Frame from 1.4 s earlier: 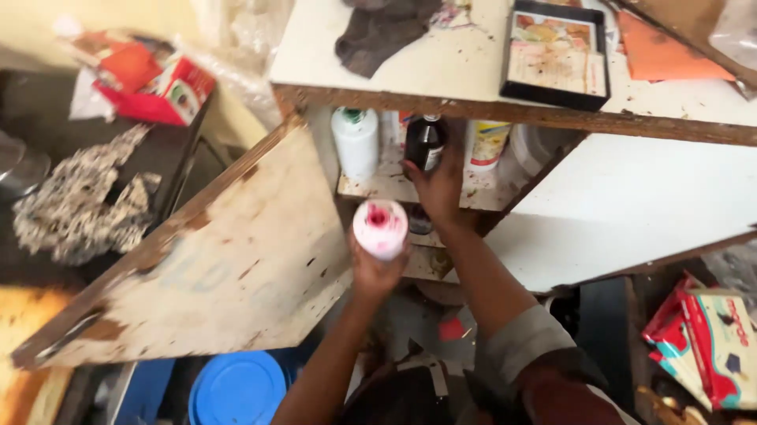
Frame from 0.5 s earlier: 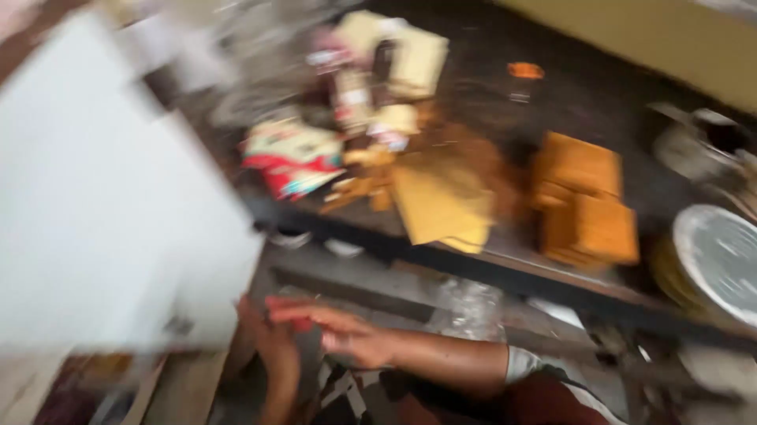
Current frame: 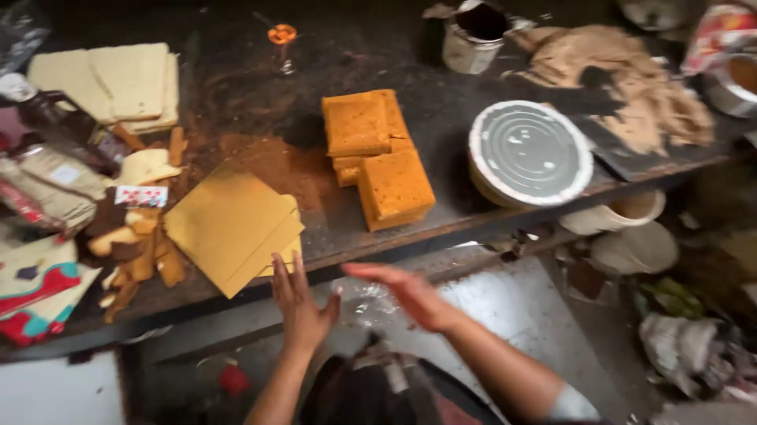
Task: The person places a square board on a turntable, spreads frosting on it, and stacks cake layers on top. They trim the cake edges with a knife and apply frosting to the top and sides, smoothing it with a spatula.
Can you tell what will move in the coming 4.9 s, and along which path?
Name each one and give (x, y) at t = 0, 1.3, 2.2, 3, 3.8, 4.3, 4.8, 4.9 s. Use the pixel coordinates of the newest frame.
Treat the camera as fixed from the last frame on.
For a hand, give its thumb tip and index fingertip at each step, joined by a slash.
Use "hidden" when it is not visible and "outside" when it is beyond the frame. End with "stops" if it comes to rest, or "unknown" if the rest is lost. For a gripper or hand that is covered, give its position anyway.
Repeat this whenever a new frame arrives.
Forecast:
square gold cake board: (229, 227) (426, 56) (484, 44) (542, 33) (540, 33) (534, 35) stops
black-handled icing spatula: (609, 162) (690, 48) (654, 59) (564, 5) (591, 27) (573, 44) (551, 18) (547, 23)
round grey turntable with white rim: (531, 152) (531, 152) (531, 152) (531, 152) (531, 152) (499, 100) (512, 77) (512, 70)
left hand: (337, 288)/(292, 253) (499, 90)/(494, 92) (451, 98)/(434, 88) (479, 85)/(473, 74) (478, 96)/(472, 92) (530, 112)/(506, 109) (521, 108)/(498, 108) (520, 106)/(497, 106)
right hand: (403, 278)/(361, 267) (700, 90)/(708, 73) (650, 106)/(655, 93) (598, 36)/(564, 39) (634, 37)/(599, 43) (623, 68)/(593, 61) (588, 35)/(558, 38) (587, 36)/(553, 43)

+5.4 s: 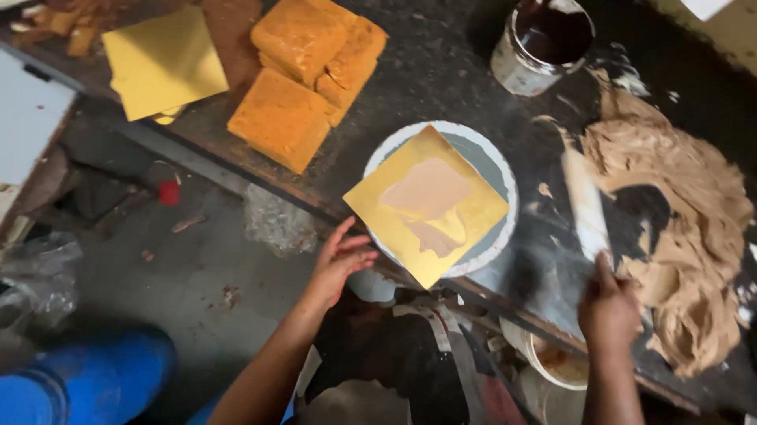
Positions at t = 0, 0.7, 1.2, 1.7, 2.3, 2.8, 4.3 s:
square gold cake board: (426, 205) (426, 205) (426, 205) (426, 205) (426, 205) (426, 205) (513, 205)
black-handled icing spatula: (589, 218) (642, 279) (653, 304) (646, 287) (639, 322) (631, 311) (585, 232)
large rectangular orange cake slab: (342, 60) (342, 60) (342, 60) (354, 75) (541, 114) (506, 161) (521, 191)
small square orange cake piece: (302, 35) (313, 94) (445, 104) (512, 67) stops
left hand: (360, 250)/(348, 218) (353, 125)/(322, 52) (423, 109)/(401, 49) (322, 80)/(305, 73) (455, 137)/(457, 100) (480, 165)/(473, 134) (425, 222)/(451, 150)
right hand: (576, 288)/(583, 257) (614, 320)/(628, 307) (624, 334)/(614, 326) (621, 315)/(626, 306) (614, 334)/(615, 322) (609, 330)/(611, 315) (557, 248)/(558, 237)

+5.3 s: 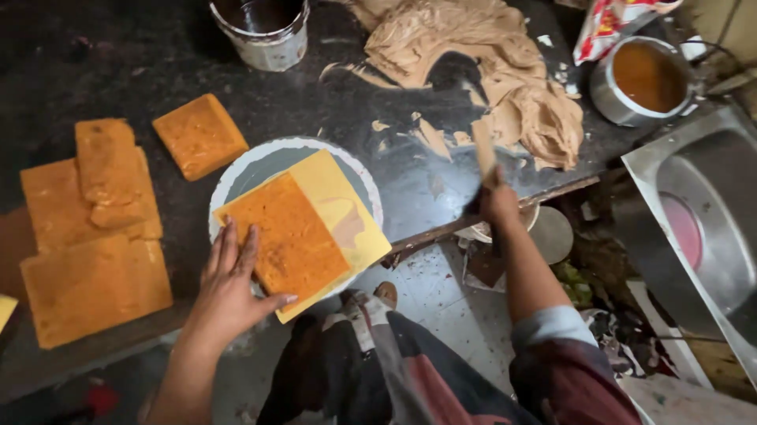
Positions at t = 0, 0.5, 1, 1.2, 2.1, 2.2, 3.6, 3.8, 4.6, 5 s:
black-handled icing spatula: (487, 168) (447, 183) (379, 186) (388, 180) (425, 222) (474, 170) (402, 211) (388, 207) (369, 175) (375, 176)
large rectangular orange cake slab: (284, 238) (335, 205) (334, 208) (337, 207) (330, 206) (322, 209) (315, 209) (315, 211) (305, 214) (301, 207)
left hand: (293, 302)/(253, 223) (373, 219)/(339, 164) (371, 207)/(335, 161) (370, 205)/(333, 162) (358, 197)/(320, 156) (352, 202)/(315, 162) (348, 201)/(314, 168) (349, 205)/(315, 172) (338, 208)/(302, 175) (335, 201)/(303, 165)
right hand: (483, 193)/(497, 163) (463, 196)/(451, 179) (409, 204)/(392, 186) (417, 201)/(401, 178) (477, 254)/(453, 232) (512, 214)/(499, 193) (424, 237)/(405, 221) (412, 227)/(391, 211) (399, 200)/(382, 172) (425, 201)/(394, 176)

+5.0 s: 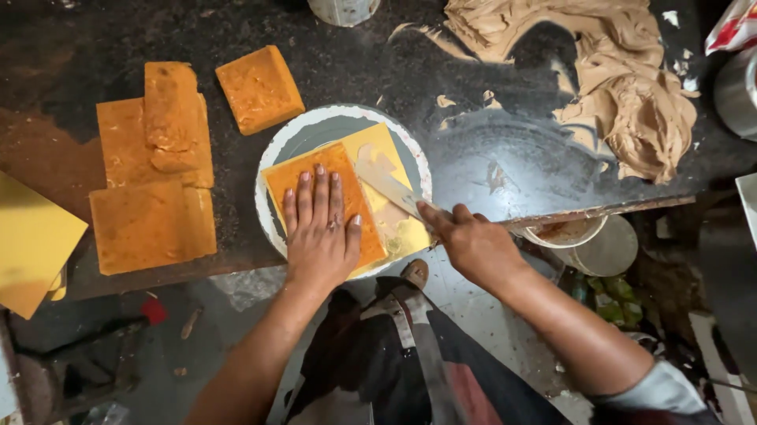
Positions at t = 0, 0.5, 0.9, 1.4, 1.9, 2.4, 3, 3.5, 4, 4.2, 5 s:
black-handled icing spatula: (405, 198) (561, 229) (570, 257) (632, 294) (724, 260) (676, 288) (743, 421) outside outside outside (603, 248)
large rectangular orange cake slab: (325, 211) (343, 217) (494, 329) stops
narrow orange cake strip: (170, 106) (170, 106) (250, 121) (340, 220) (489, 301) (448, 287) outside outside outside outside (440, 348)
left hand: (356, 218)/(332, 175) (386, 205)/(358, 154) (288, 129)/(224, 88) (300, 237)/(300, 184) (421, 289)/(372, 237) (388, 256)/(377, 226) (507, 273)/(535, 257) (510, 299)/(523, 269) (516, 260)/(534, 240) (505, 251)/(532, 232) (376, 270)/(386, 242)
right hand: (451, 237)/(424, 203) (558, 253)/(562, 236) (573, 278)/(575, 262) (603, 290)/(629, 265) (672, 266)/(696, 239) (641, 270)/(628, 244) (573, 299)/(583, 275) (623, 289)/(629, 268) (624, 357)/(613, 334) (605, 348)/(599, 330) (546, 225)/(570, 179)

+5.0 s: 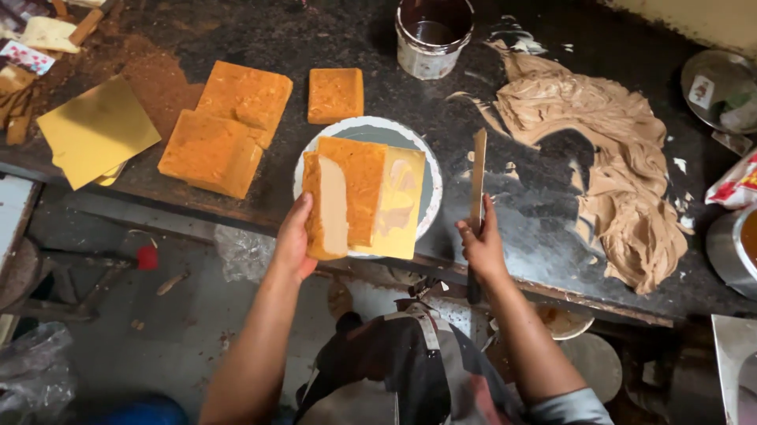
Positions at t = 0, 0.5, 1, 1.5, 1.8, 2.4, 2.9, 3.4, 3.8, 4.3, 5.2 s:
black-handled icing spatula: (477, 203) (477, 191) (476, 178) (471, 175) (465, 179) (505, 201) (475, 210) (475, 210) (475, 210) (538, 242) (518, 267)
round grey turntable with white rim: (367, 188) (376, 198) (390, 212) (400, 216) (400, 219) (400, 216) (400, 216) (400, 216) (400, 216) (421, 199) (405, 181)
large rectangular orange cake slab: (354, 189) (354, 189) (354, 189) (354, 189) (354, 189) (354, 189) (391, 197) (385, 176) (414, 182) (409, 173) (409, 173)
narrow orange cake strip: (325, 205) (312, 221) (362, 240) (360, 220) (360, 219) (362, 220) (358, 211) (349, 192) (370, 193) (384, 205) (384, 205)
small orange cake chunk: (245, 112) (245, 112) (245, 112) (245, 112) (245, 112) (245, 112) (245, 112) (245, 112) (245, 112) (245, 112) (224, 68)
left hand: (306, 195)/(324, 186) (304, 213)/(305, 197) (370, 242)/(325, 226) (373, 230)/(337, 201) (374, 264)/(342, 209) (377, 260)/(344, 211) (367, 200)/(339, 172) (360, 190)/(331, 162) (362, 179)/(351, 157) (353, 202)/(337, 190) (302, 147)/(300, 118)
right hand: (461, 227)/(488, 196) (475, 215)/(504, 181) (475, 200)/(513, 164) (466, 203)/(490, 161) (465, 202)/(489, 164) (509, 239)/(540, 207) (452, 198)/(475, 158) (411, 192)/(425, 143) (389, 196)/(393, 160) (518, 244)/(543, 220) (530, 279)/(525, 271)

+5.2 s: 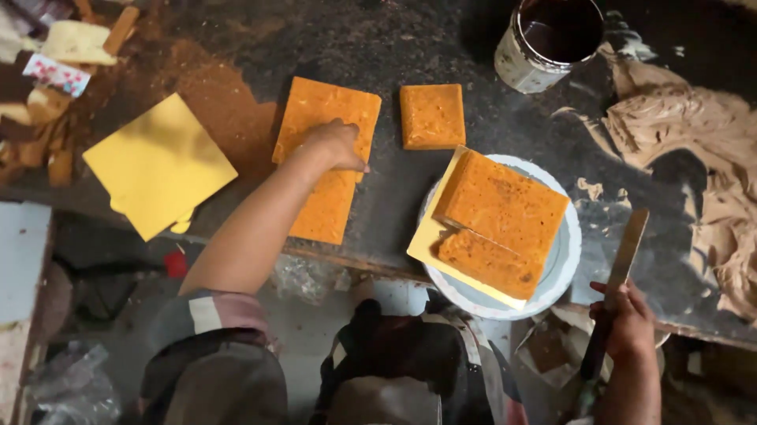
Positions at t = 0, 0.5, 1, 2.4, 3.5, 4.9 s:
black-handled icing spatula: (617, 283) (622, 310) (662, 267) (668, 255) (676, 261) (691, 310)
small orange cake chunk: (345, 144) (361, 116) (431, 255) (491, 269) (541, 232) (577, 265)
left hand: (361, 167)/(351, 130) (360, 115)/(368, 109) (431, 275)/(432, 225) (476, 280)/(465, 247) (530, 246)/(523, 204) (576, 285)/(586, 232)
right hand: (620, 287)/(609, 276) (628, 314)/(615, 306) (661, 267)/(647, 255) (663, 253)/(649, 242) (660, 274)/(645, 272) (622, 324)/(635, 298)

